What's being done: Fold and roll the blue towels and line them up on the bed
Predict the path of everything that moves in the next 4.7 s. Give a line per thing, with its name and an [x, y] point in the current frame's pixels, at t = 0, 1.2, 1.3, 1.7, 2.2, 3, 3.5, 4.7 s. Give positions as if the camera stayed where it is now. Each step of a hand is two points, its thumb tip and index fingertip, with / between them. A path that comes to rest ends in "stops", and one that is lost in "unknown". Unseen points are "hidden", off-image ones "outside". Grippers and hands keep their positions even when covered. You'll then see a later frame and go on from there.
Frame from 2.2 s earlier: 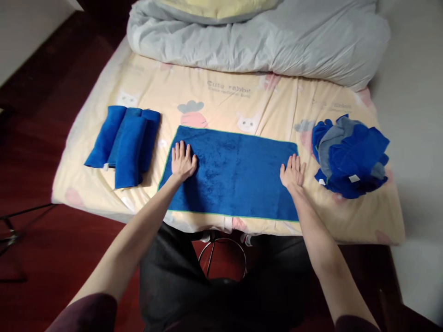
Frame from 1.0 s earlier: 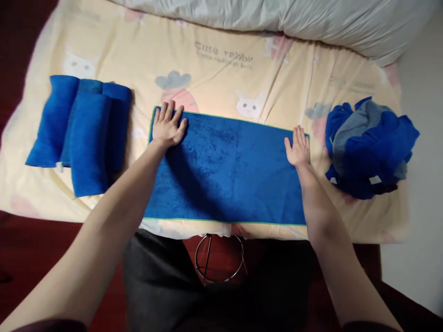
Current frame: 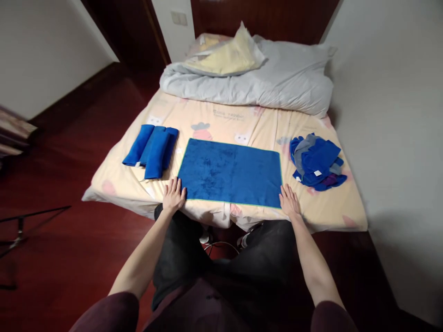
right hand: [280, 195]/[281, 186] [262, 209]/[262, 201] [245, 210]/[245, 205] [224, 205]/[225, 207] [228, 202]/[228, 203] [229, 204]/[227, 203] [226, 206]/[227, 203] [227, 206]/[225, 205]

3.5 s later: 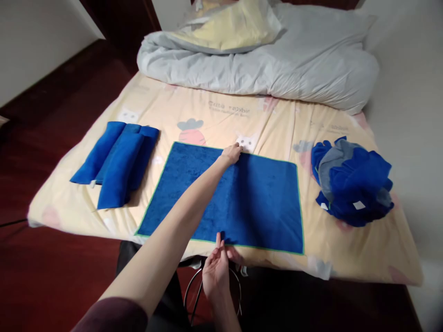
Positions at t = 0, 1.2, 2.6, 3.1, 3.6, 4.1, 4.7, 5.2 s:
blue towel with green trim: [227, 196] [226, 195] [198, 235] [179, 316] [217, 189] [222, 193] [224, 203] [224, 210]
left hand: [239, 155]/[242, 152] [237, 141]/[239, 139] unknown

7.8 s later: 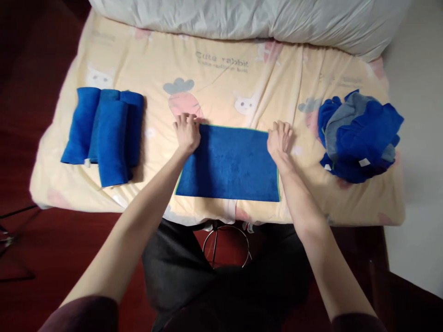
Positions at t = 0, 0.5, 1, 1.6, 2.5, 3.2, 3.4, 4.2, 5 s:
left hand: [202, 124]/[199, 119] [225, 146]/[221, 131] [196, 185]/[190, 168] [178, 210]/[177, 193] unknown
right hand: [266, 130]/[268, 127] [246, 147]/[251, 133] [267, 187]/[268, 173] [287, 219]/[283, 208] [278, 208]/[275, 201] [280, 197]/[279, 193] stops

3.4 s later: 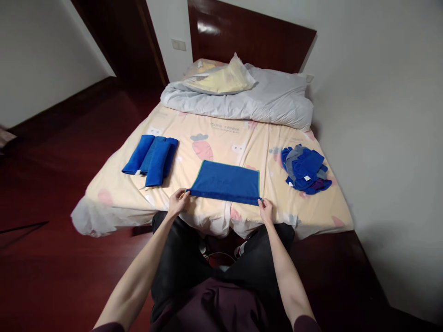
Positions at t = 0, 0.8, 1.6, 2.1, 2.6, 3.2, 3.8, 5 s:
left hand: [190, 192]/[189, 191] [189, 194]/[188, 195] [190, 195]/[187, 197] [190, 196]/[188, 198] [191, 196]/[189, 194] [192, 205]/[198, 197] [192, 196]/[193, 194] [189, 192]/[188, 193]

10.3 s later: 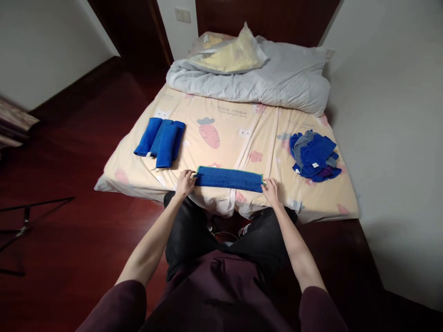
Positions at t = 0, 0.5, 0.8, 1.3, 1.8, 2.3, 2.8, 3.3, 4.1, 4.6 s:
left hand: [198, 178]/[197, 174] [200, 185]/[206, 175] [198, 182]/[206, 176] [198, 183]/[201, 180] [197, 177]/[195, 179] [196, 178]/[192, 181] [196, 178]/[193, 181] [196, 178]/[193, 178] [195, 178]/[188, 177] [204, 177]/[203, 184]
right hand: [262, 185]/[261, 182] [258, 188]/[251, 182] [259, 187]/[252, 181] [259, 189]/[255, 184] [259, 185]/[262, 189] [260, 185]/[264, 190] [259, 185]/[264, 190] [258, 184]/[265, 189] [259, 184]/[262, 186] [258, 186]/[262, 186]

